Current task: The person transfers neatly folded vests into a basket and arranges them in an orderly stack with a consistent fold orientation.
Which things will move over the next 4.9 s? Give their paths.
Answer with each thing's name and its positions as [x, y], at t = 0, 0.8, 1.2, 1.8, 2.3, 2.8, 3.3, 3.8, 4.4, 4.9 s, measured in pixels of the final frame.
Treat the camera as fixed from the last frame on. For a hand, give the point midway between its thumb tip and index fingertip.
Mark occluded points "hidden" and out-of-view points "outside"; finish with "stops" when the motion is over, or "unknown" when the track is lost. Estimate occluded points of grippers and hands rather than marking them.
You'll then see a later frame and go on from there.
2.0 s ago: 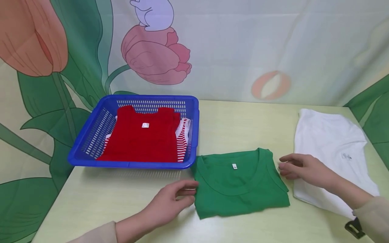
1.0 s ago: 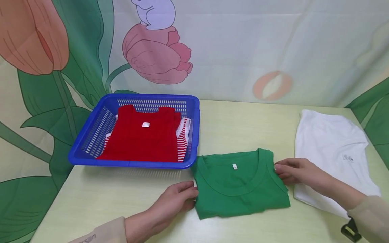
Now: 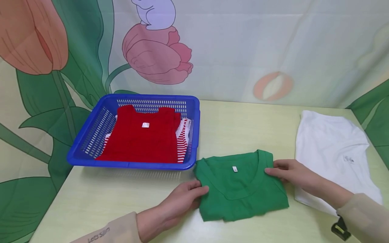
folded green vest: [241, 187] [240, 189] [239, 189] [241, 190] [249, 190] [263, 187] [268, 169] [253, 154] [226, 141] [205, 133]
left hand: [203, 179] [209, 181] [210, 179] [208, 180] [206, 181] [220, 176] [220, 159] [204, 141] [183, 125] [166, 117]
right hand: [259, 167] [246, 166] [246, 167] [249, 167] [262, 165] [275, 159] [282, 147] [273, 136] [251, 126] [231, 119]

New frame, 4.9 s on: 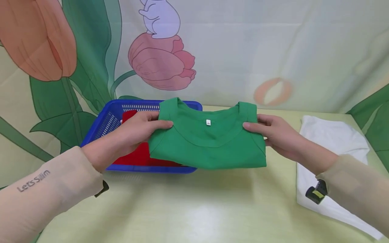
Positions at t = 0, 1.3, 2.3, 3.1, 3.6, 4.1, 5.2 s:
folded green vest: [208, 137] [161, 126] [140, 134] [140, 141] [141, 142] stops
left hand: [171, 122] [131, 112] [112, 117] [117, 124] unknown
right hand: [233, 123] [194, 114] [170, 124] [168, 131] [170, 132] [176, 128] [180, 121]

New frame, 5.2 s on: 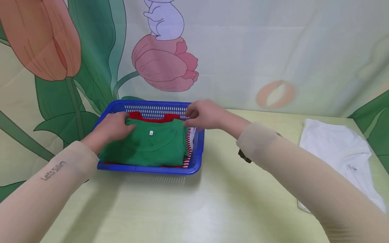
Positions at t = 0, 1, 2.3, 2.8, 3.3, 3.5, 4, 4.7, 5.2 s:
folded white vest: [339, 169] [339, 169] [339, 169] [339, 169] [339, 169] [339, 169] [339, 169] [348, 179] [344, 179]
left hand: [135, 121] [173, 103] [241, 156] [255, 179] [269, 186] [274, 190] [286, 198] [290, 195] [281, 190]
right hand: [182, 122] [231, 106] [273, 123] [284, 128] [289, 128] [293, 129] [296, 134] [294, 140] [293, 141]

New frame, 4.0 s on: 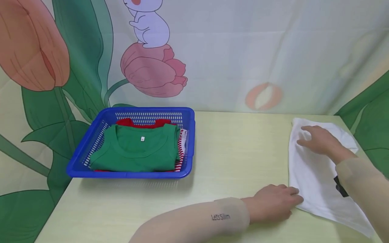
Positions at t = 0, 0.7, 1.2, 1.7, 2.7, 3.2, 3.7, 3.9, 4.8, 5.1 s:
folded white vest: [328, 175] [328, 175] [324, 175] [316, 176] [298, 177] [294, 176] [286, 175] [283, 175] [278, 172] [277, 171]
left hand: [278, 197] [281, 194] [272, 190] [261, 188] [247, 188] [256, 199] [247, 194] [241, 192] [230, 175] [228, 171]
right hand: [286, 133] [284, 139] [283, 140] [281, 141] [280, 135] [285, 137] [288, 140] [287, 142] [292, 149] [291, 151]

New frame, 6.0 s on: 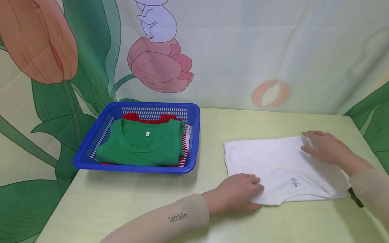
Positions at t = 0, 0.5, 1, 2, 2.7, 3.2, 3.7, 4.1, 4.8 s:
folded white vest: [284, 169] [281, 168] [278, 168] [275, 171] [273, 172] [273, 173] [271, 173] [269, 170] [266, 171]
left hand: [246, 189] [236, 181] [226, 166] [223, 153] [274, 203] [287, 217] [280, 211] [269, 210] [236, 203]
right hand: [287, 139] [288, 144] [294, 153] [293, 164] [256, 135] [249, 130] [253, 131] [258, 133] [270, 139]

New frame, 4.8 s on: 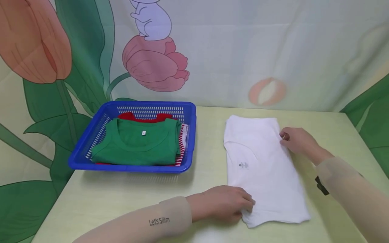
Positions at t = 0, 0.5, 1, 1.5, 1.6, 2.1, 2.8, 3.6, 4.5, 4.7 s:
folded white vest: [263, 169] [259, 168] [258, 168] [257, 169] [256, 168] [255, 170] [257, 170] stops
left hand: [233, 201] [232, 200] [242, 202] [230, 196] [226, 194] [219, 184] [214, 174] [198, 171] [209, 174] [212, 175]
right hand: [267, 137] [269, 133] [253, 125] [264, 130] [267, 132] [282, 147] [288, 158] [287, 143] [281, 147] [280, 147]

